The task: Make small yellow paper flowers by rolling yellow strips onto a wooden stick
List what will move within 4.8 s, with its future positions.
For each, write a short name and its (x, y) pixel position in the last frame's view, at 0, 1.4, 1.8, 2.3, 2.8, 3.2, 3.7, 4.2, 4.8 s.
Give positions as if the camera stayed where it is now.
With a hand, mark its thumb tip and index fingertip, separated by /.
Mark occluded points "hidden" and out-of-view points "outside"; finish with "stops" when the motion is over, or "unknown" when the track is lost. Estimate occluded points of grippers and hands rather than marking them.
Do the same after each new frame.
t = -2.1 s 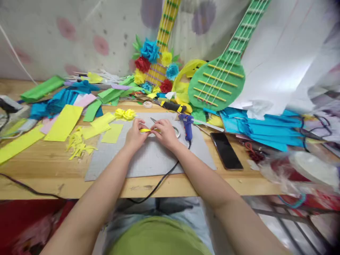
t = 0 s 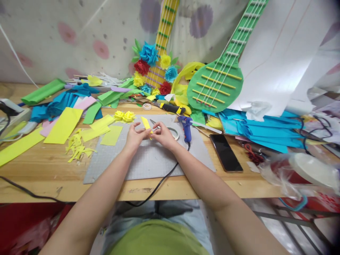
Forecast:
yellow paper flower cutout: (147, 125) (150, 129) (151, 129) (151, 130) (150, 133) (151, 137) (152, 133) stops
left hand: (151, 130)/(141, 123) (150, 138)/(148, 125) (151, 138)/(149, 124) (151, 137)/(148, 125) (154, 139)/(152, 125) (145, 134)/(147, 120) (152, 135)/(150, 128) (154, 139)/(153, 128) (151, 137)/(152, 129)
right hand: (149, 135)/(154, 129) (154, 128)/(152, 124) (155, 129)/(152, 122) (154, 131)/(153, 128) (154, 133)/(152, 132) (154, 134)/(150, 133) (155, 132)/(152, 130) stops

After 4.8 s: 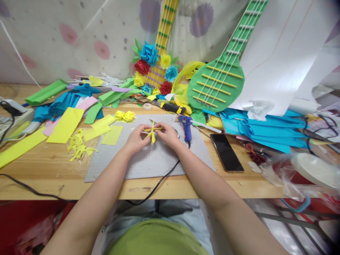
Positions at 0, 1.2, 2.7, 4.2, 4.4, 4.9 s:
left hand: (151, 137)/(152, 129) (148, 133)/(147, 131) (150, 138)/(150, 137) (144, 132)/(140, 122) (150, 138)/(148, 127) (142, 133)/(141, 132)
right hand: (156, 131)/(154, 130) (154, 136)/(150, 129) (153, 137)/(153, 137) (157, 133)/(156, 133) stops

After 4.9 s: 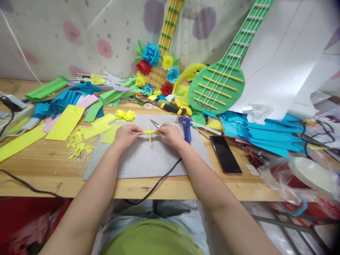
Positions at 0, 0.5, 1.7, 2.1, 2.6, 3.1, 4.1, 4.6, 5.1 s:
yellow paper flower cutout: (149, 132) (145, 126) (139, 119) (144, 124) (147, 127) stops
white-handled scissors: (157, 125) (158, 126) (151, 125) (152, 113) (157, 117) stops
blue hot glue gun: (186, 127) (186, 127) (186, 127) (186, 127) (186, 127) (186, 127) (179, 121) (92, 104) (95, 110)
thin wooden stick: (203, 134) (203, 134) (203, 134) (203, 134) (200, 132) (198, 130) (186, 112) (179, 115) (178, 116)
left hand: (142, 133)/(141, 132) (136, 128)/(135, 128) (136, 126)/(134, 127) (140, 130)/(138, 131) (140, 123)/(136, 130) (139, 124)/(135, 131) (182, 131)/(176, 124) (96, 116)/(91, 111) (95, 119)/(91, 112)
right hand: (157, 133)/(155, 133) (158, 133)/(156, 127) (162, 131)/(158, 124) (161, 117)/(159, 116) (192, 138)/(190, 139) (203, 135)/(200, 134) (185, 128)/(187, 129) (180, 131)/(182, 132) (179, 132)/(182, 133)

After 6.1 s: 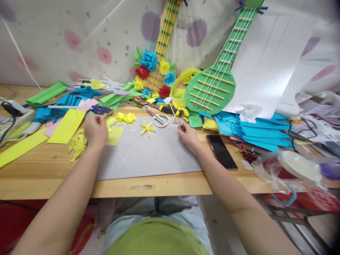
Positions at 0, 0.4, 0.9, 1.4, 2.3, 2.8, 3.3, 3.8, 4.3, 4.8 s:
yellow paper flower cutout: (148, 127) (148, 127) (148, 127) (150, 131) (152, 130) (154, 129) stops
thin wooden stick: (175, 115) (173, 114) (157, 118) (158, 115) (168, 135) (171, 134) stops
left hand: (103, 117)/(103, 120) (146, 126)/(146, 129) (145, 128)/(139, 127) (147, 134)/(145, 127) (150, 134)/(152, 131) (151, 138)/(152, 133) (150, 137)/(153, 132) stops
right hand: (180, 131)/(179, 130) (173, 124)/(172, 123) (164, 125)/(161, 126) (167, 124)/(167, 126) (158, 134)/(152, 131) stops

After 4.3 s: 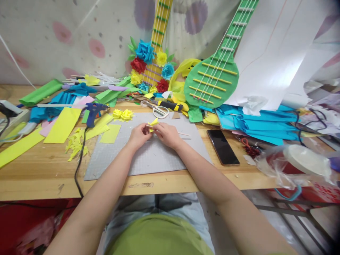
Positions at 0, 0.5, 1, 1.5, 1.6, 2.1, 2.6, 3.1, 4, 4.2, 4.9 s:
left hand: (151, 134)/(152, 130) (150, 133)/(152, 129) (148, 130)/(150, 125) (152, 131)/(152, 123) (151, 131)/(153, 124) (151, 133)/(152, 126) (149, 131)/(151, 123) stops

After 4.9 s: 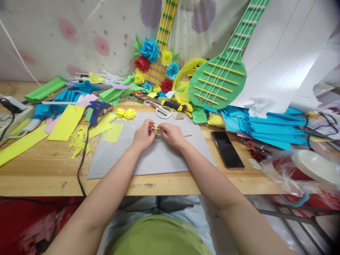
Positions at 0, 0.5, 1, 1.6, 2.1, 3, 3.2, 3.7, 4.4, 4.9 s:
left hand: (152, 133)/(153, 125) (155, 131)/(154, 125) (156, 130)/(151, 123) (155, 130)/(154, 129) (154, 131)/(155, 129) (154, 131)/(154, 130) (154, 131)/(154, 130) (154, 133)/(154, 133) stops

